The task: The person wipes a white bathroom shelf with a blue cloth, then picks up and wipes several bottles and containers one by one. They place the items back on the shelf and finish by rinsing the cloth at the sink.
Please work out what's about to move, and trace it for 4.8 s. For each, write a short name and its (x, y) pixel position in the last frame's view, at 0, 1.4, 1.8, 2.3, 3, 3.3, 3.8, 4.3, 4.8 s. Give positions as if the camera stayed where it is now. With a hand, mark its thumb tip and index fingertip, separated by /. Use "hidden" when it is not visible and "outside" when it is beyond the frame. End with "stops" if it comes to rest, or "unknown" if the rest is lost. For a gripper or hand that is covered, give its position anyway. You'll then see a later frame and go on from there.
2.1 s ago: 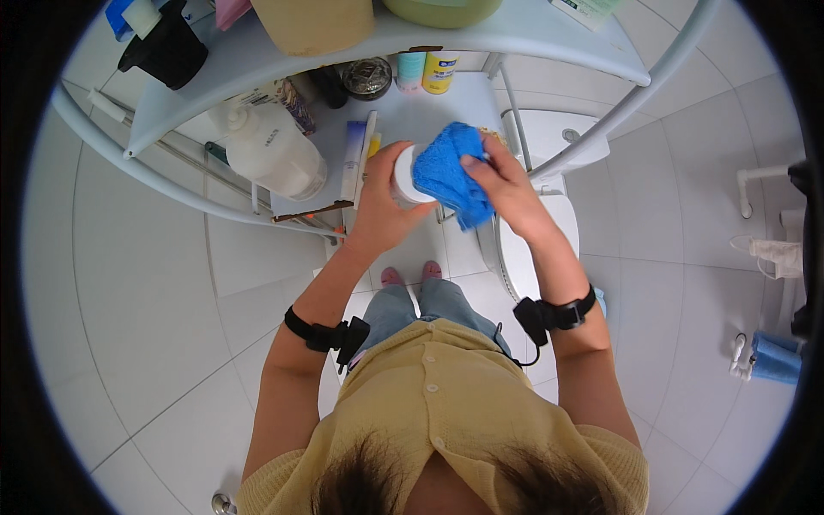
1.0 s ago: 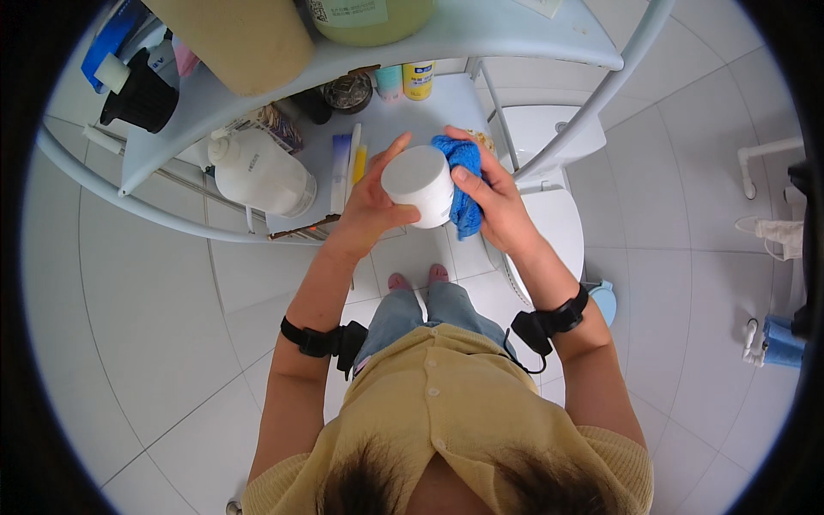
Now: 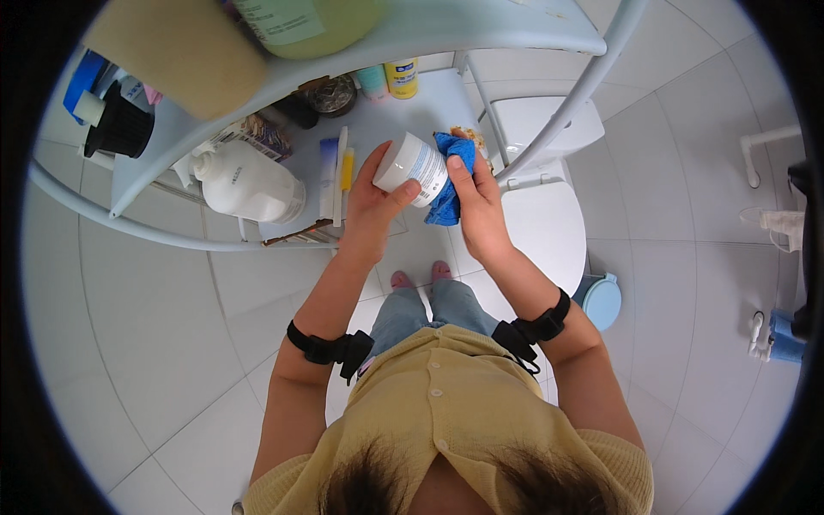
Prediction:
blue cloth: (449, 174) (536, 218) (511, 212) (506, 208) (409, 83) (413, 135) (419, 163) (394, 199) (408, 206)
small white jar: (412, 169) (447, 65) stops
yellow spray can: (402, 79) (402, 79) (402, 79) (418, 79) (357, 205) (349, 195) (346, 208) (344, 261) (323, 322)
translucent white spray can cap: hidden hidden hidden (412, 57) (345, 177) (337, 163) (364, 168) (374, 175) (355, 191)
left hand: (418, 185)/(393, 143) (428, 107)/(400, 88) (438, 107)/(392, 87) (436, 92)/(394, 80) (386, 218)/(359, 195) (379, 211)/(356, 186) (373, 227)/(346, 189) (361, 273)/(368, 221) (307, 274)/(393, 281)
right hand: (457, 159)/(452, 139) (548, 199)/(519, 190) (523, 193)/(493, 183) (515, 188)/(490, 176) (416, 97)/(412, 81) (436, 135)/(420, 122) (425, 171)/(414, 155) (398, 219)/(367, 195) (394, 242)/(377, 210)

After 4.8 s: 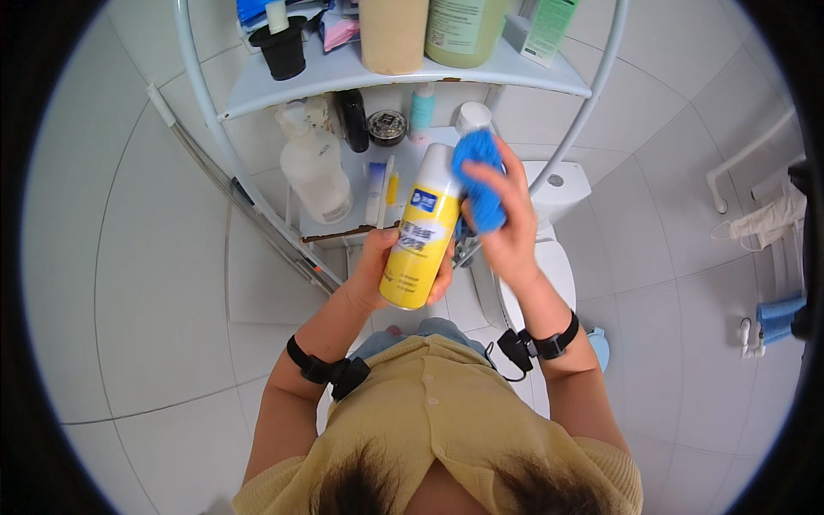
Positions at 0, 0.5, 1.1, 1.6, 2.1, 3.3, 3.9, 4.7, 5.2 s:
blue cloth: (479, 178) (451, 197) (476, 243) (512, 242) (498, 243) (422, 135) (436, 201) (459, 177) (459, 177)
yellow spray can: (420, 237) (415, 234) (454, 177) (490, 105) (480, 101) (480, 105) (480, 105) (476, 109) (482, 119)
translucent white spray can cap: (440, 166) (417, 175) (437, 142) hidden hidden hidden hidden hidden (473, 108)
teal and pink bottle: (422, 112) (422, 112) (422, 112) (422, 112) (422, 112) (379, 225) (407, 135) (426, 116) (427, 112)
left hand: (385, 227)/(451, 248) (404, 222)/(418, 208) (457, 189)/(439, 162) (488, 109)/(468, 91) (473, 108)/(455, 90) (398, 249)/(376, 222) (424, 155)/(405, 141) (438, 125)/(414, 104) (452, 169)/(436, 128)
right hand: (462, 208)/(459, 177) (445, 230)/(448, 177) (471, 233)/(456, 232) (505, 244)/(489, 239) (491, 247)/(475, 240) (432, 144)/(430, 133) (459, 209)/(440, 194) (479, 102)/(497, 89) (471, 136)/(492, 111)

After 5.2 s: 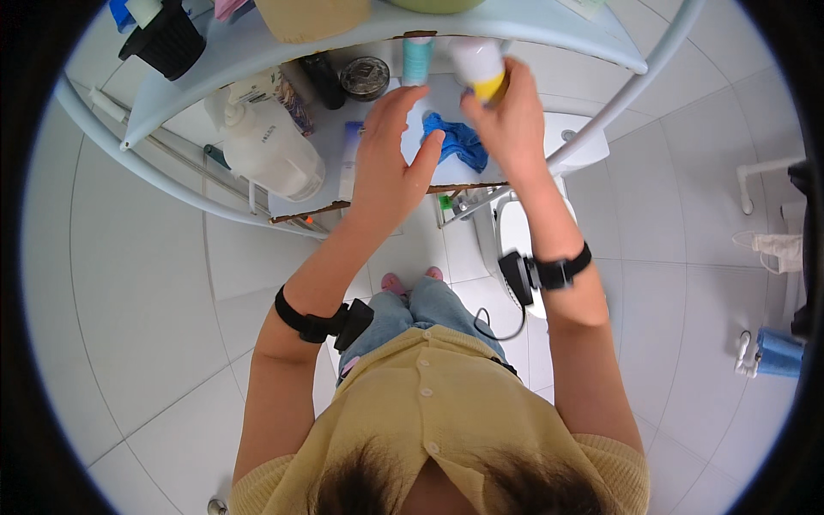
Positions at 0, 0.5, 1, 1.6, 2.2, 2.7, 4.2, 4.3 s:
yellow spray can: (484, 77) (503, 279) (612, 353) (654, 370) (672, 348) (632, 382) (653, 345) (653, 345)
translucent white spray can cap: (474, 57) (504, 279) (547, 307) (550, 380) (560, 375) (622, 347) (660, 317) (659, 317)
left hand: (441, 141)/(419, 88) (514, 272)/(515, 258) (544, 229)/(539, 251) (540, 318)/(534, 330) (545, 317)/(542, 327) (607, 318)/(607, 312) (639, 309)/(643, 283) (639, 308)/(642, 280)
right hand: (470, 93)/(500, 62) (469, 282)/(489, 245) (575, 339)/(607, 307) (655, 336)/(677, 321) (687, 323)/(700, 316) (618, 360)/(641, 332) (629, 325)/(646, 298) (631, 324)/(648, 299)

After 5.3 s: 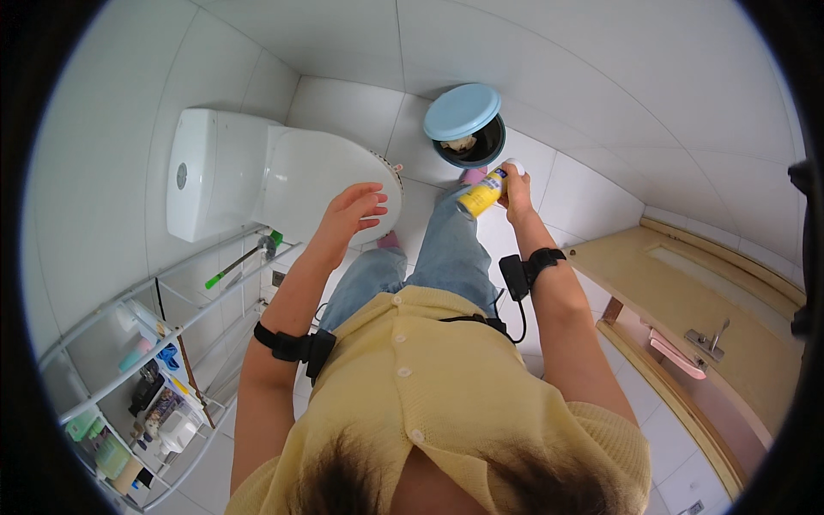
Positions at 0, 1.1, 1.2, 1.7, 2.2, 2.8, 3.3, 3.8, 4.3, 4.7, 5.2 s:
blue cloth: (167, 355) (167, 355) (167, 355) (167, 355) (167, 355) (167, 355) (167, 355) (173, 343) (164, 345) (151, 319) (175, 352)
yellow spray can: (484, 193) (477, 167) (473, 157) (467, 140) hidden hidden hidden hidden hidden hidden hidden
translucent white spray can cap: (507, 169) (484, 178) (480, 169) (477, 145) hidden hidden hidden hidden hidden hidden hidden
teal and pink bottle: (136, 353) (136, 353) (136, 353) (136, 353) (136, 353) (136, 353) (136, 353) (136, 353) (130, 337) (166, 409) (170, 423)
left hand: (372, 197)/(380, 187) (362, 218)/(367, 210) (360, 220)/(363, 211) (378, 197)/(383, 187) (322, 239)/(330, 223) (277, 377)/(274, 360) (231, 403)/(228, 390) (211, 409)/(209, 398) (131, 329)/(124, 334) (175, 398)/(167, 394) (180, 409)/(171, 406)
right hand: (503, 163)/(513, 170) (482, 169)/(488, 177) (477, 159)/(480, 167) (479, 203)/(478, 201) (439, 196)/(438, 184) (309, 317)/(299, 303) (205, 359)/(194, 351) (178, 339)/(171, 329) (164, 344)/(161, 328) (164, 315)/(158, 308) (183, 339)/(176, 343)

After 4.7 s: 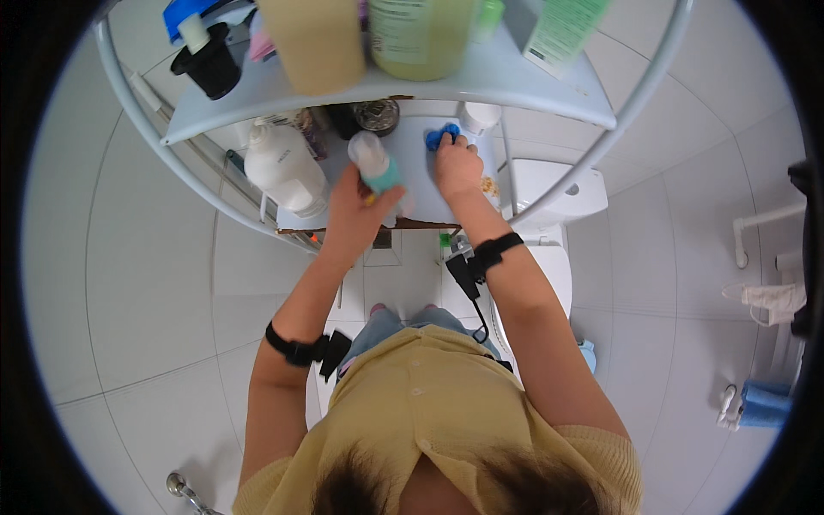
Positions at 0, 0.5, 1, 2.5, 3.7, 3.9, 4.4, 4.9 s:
blue cloth: (442, 136) (407, 172) (467, 247) (403, 124) (451, 212) (450, 204) (413, 162) (361, 166)
teal and pink bottle: (377, 167) (354, 173) (447, 120) (445, 102) stops
round ornate silver container: (377, 115) (377, 115) (377, 115) (371, 243) (422, 116) (421, 114) stops
toothpaste tube and toothbrush bunch: (361, 174) (361, 174) (361, 174) (361, 174) (361, 174) (361, 174) (362, 171) (338, 203)
left hand: (399, 191)/(379, 164) (379, 195)/(356, 167) (465, 95)/(451, 70) (388, 269)/(378, 218) (423, 130)/(411, 97) (431, 128)/(410, 97) (372, 192)/(361, 169) (358, 237)/(333, 203)
right hand: (445, 155)/(449, 146) (425, 185)/(412, 170) (484, 264)/(468, 243) (413, 133)/(417, 125) (467, 228)/(457, 207) (468, 220)/(455, 197) (426, 175)/(418, 156) (387, 172)/(362, 160)

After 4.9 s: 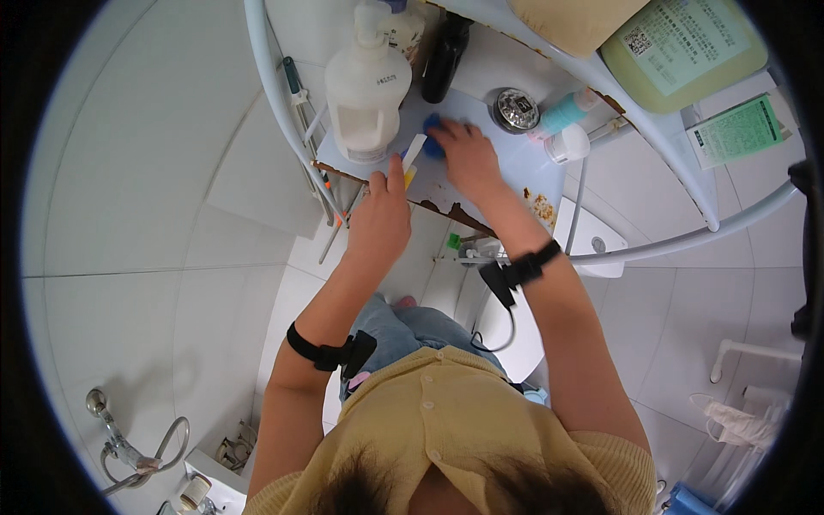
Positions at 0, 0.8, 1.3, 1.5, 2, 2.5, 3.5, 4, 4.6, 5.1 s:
blue cloth: (434, 135) (523, 229) (523, 221) (527, 224) (523, 162) (445, 90) (434, 191) (421, 274) (483, 230) (526, 253)
toothpaste tube and toothbrush bunch: (409, 162) (524, 157) (518, 156) (507, 164) stops
black bottle: (444, 58) (444, 58) (444, 58) (444, 58) (457, 96) (330, 226) (339, 201) (403, 188) (444, 228) (443, 323)
left hand: (400, 207)/(391, 159) (491, 173)/(498, 142) (506, 171)/(486, 129) (472, 95)/(429, 67) (460, 130)/(429, 97) (345, 261)/(323, 222) (346, 240)/(340, 196) (384, 217)/(405, 174) (444, 292)/(435, 167) (397, 348)/(474, 305)
right hand: (454, 153)/(435, 129) (535, 256)/(530, 223) (533, 248)/(529, 215) (536, 251)/(533, 217) (526, 179)/(527, 149) (443, 106)/(448, 90) (435, 195)/(433, 168) (413, 301)/(406, 265) (455, 259)/(506, 204) (451, 290)/(464, 223)

